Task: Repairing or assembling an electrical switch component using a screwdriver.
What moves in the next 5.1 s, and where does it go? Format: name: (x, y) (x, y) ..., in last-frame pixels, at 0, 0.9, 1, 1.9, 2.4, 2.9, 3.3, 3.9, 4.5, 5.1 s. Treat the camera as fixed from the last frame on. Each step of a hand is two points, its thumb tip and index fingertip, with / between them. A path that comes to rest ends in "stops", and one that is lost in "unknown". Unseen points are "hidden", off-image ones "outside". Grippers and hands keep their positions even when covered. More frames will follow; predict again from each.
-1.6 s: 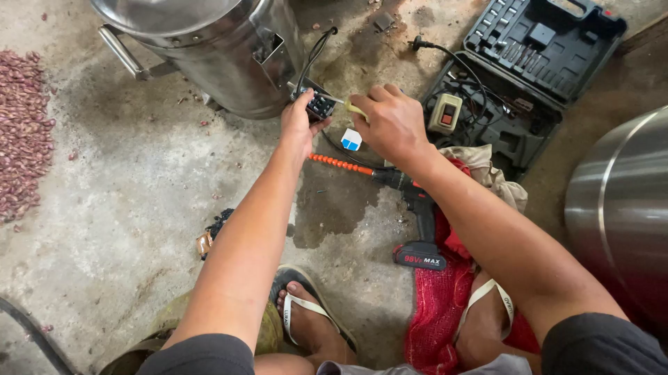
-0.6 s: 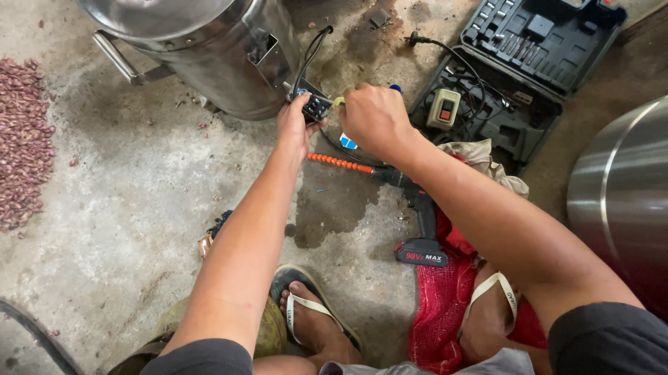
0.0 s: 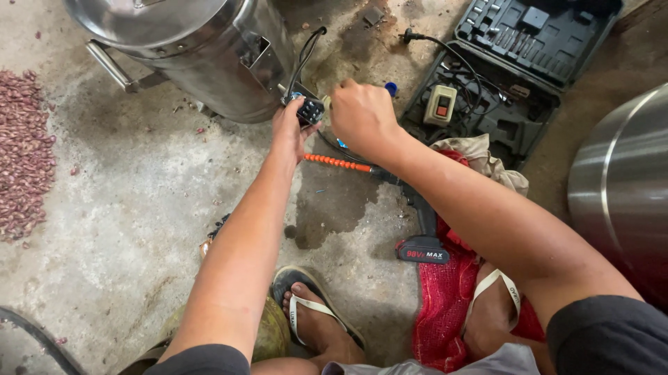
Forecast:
yellow-handled screwdriver: (328, 102) (340, 106) (340, 107) (336, 113) (334, 119) (333, 118) (334, 119) (332, 114) (333, 116) (325, 117)
left hand: (300, 97)/(302, 100) (306, 110)/(285, 103) (306, 110)/(286, 105) (306, 115)/(288, 96) (306, 116)/(289, 96) (307, 116)/(289, 96) (306, 116)/(289, 96) (306, 116)/(291, 95) (306, 115)/(290, 95) (307, 114)/(297, 95)
right hand: (338, 106)/(340, 100) (347, 118)/(348, 101) (348, 118)/(349, 102) (337, 117)/(345, 109) (334, 114)/(352, 124) (328, 120)/(348, 139) (329, 123)/(346, 131) (333, 117)/(350, 120) (322, 128)/(343, 139) (330, 126)/(334, 121)

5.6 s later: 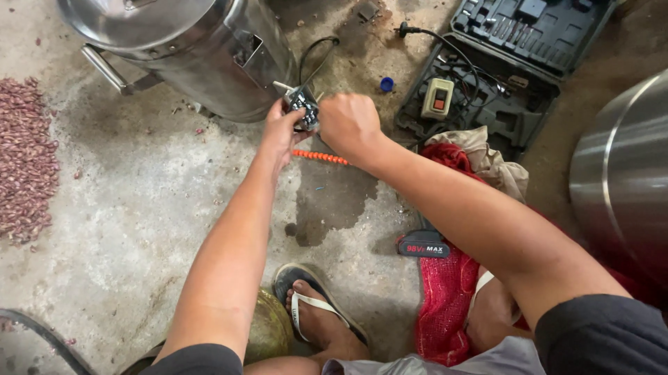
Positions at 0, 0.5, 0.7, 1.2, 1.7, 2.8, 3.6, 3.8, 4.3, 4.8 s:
yellow-handled screwdriver: hidden hidden hidden (313, 109) (319, 109) hidden hidden (320, 112) (365, 105) (339, 95)
left hand: (303, 111)/(301, 100) (309, 109)/(302, 101) (302, 107)/(296, 100) (301, 111)/(296, 103) (300, 110)/(297, 102) (303, 113)/(298, 103) (300, 113)/(295, 103) (301, 112)/(296, 105) (296, 100)/(298, 93) (287, 94)/(300, 93)
right hand: (327, 119)/(334, 121) (327, 117)/(331, 107) (327, 109)/(332, 111) (326, 121)/(330, 120) (323, 108)/(333, 110) (323, 132)/(325, 125) (319, 116)/(327, 117) (321, 112)/(331, 113) (355, 125)/(363, 119) (318, 111)/(324, 94)

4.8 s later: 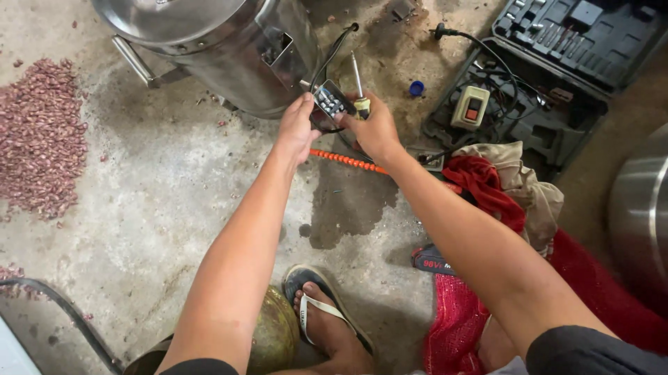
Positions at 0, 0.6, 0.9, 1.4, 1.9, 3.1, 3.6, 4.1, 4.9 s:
yellow-handled screwdriver: (361, 101) (358, 98) (357, 99) (353, 97) (356, 93) (332, 89) (335, 83) stops
right hand: (337, 117)/(346, 99) (338, 109)/(347, 88) (340, 111)/(346, 97) (338, 111)/(346, 96) (338, 104)/(348, 87) (330, 99)/(335, 86) (330, 93)/(337, 90) stops

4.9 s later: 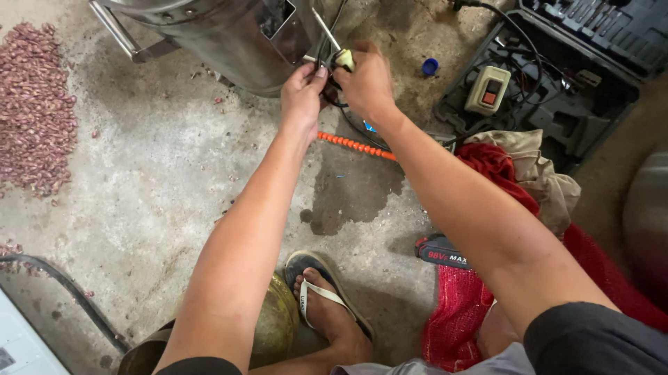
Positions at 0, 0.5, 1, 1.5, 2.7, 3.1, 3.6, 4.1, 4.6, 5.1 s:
yellow-handled screwdriver: (343, 58) (341, 61) (336, 60) (334, 63) (341, 61) (379, 80) (375, 81) (372, 83) (372, 87) (369, 87)
left hand: (322, 68)/(322, 62) (322, 66)/(326, 62) (322, 57)/(330, 62) (320, 61)/(320, 71) (317, 61)/(322, 71) (309, 61)/(317, 63) (309, 72)/(321, 67) (331, 97)/(321, 81) (339, 103)/(320, 82) (338, 101)/(319, 80)
right hand: (338, 73)/(345, 67) (336, 75)/(345, 65) (332, 71)/(347, 69) (326, 74)/(343, 78) (328, 75)/(339, 84) (357, 81)/(358, 77) (353, 89)/(353, 82) (350, 91)/(348, 86) (350, 91)/(347, 93) (349, 90)/(347, 87)

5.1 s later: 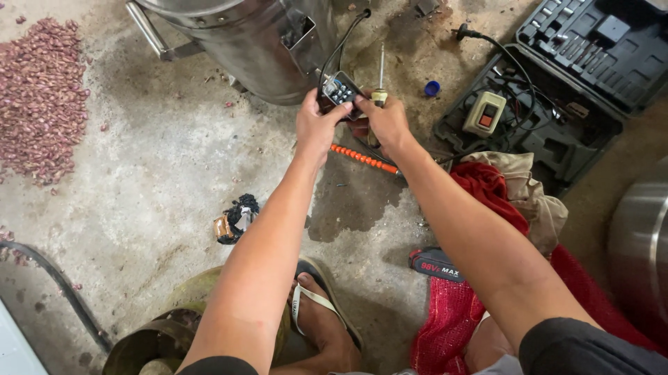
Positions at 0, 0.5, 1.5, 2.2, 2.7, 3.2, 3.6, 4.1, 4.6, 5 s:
left hand: (349, 106)/(332, 85) (347, 104)/(328, 80) (345, 102)/(333, 82) (344, 99)/(334, 82) (345, 100)/(332, 79) (348, 102)/(327, 78) (347, 101)/(327, 77) (346, 100)/(329, 80) (346, 100)/(328, 83) (344, 92)/(324, 89)
right hand: (361, 96)/(358, 94) (361, 103)/(356, 96) (348, 107)/(354, 95) (358, 97)/(358, 90) (359, 94)/(355, 88) (358, 105)/(353, 90) (362, 106)/(354, 96) (355, 99)/(355, 93) (353, 94)/(354, 91) (354, 91)/(356, 88)

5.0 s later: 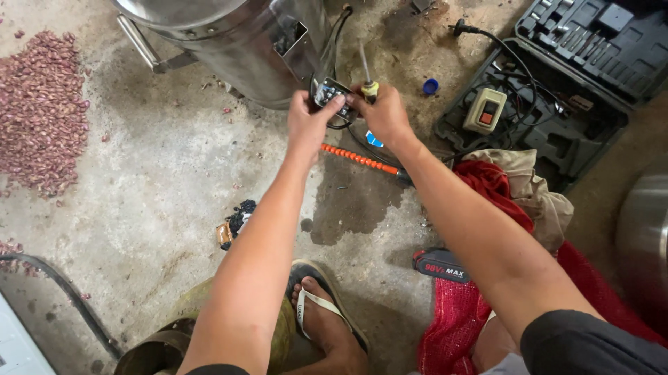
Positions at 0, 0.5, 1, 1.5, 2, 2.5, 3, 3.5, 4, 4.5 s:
black electrical switch with metal housing and cable: (332, 98) (345, 84) (352, 73) (354, 73) (361, 68) (363, 72) (360, 79) (366, 74) (371, 67) (372, 69)
yellow-handled screwdriver: (369, 91) (381, 67) (402, 92) (398, 71) (402, 60) (404, 74) (399, 83) (402, 78) (403, 75) (407, 78)
left hand: (340, 98)/(322, 95) (340, 79)/(340, 80) (343, 70)/(343, 71) (350, 77)/(350, 78) (338, 89)/(331, 90) (337, 89)/(332, 87) (327, 79)/(344, 89) (350, 76)/(344, 71) (370, 59)/(366, 49) (365, 57)/(365, 48)
right hand: (351, 97)/(353, 93) (358, 75)/(367, 75) (374, 85)/(376, 97) (369, 68)/(374, 76) (374, 61)/(376, 66) (377, 69)/(380, 82) (375, 77)/(376, 88) (376, 71)/(380, 81) (375, 71)/(377, 77) (385, 77)/(384, 73)

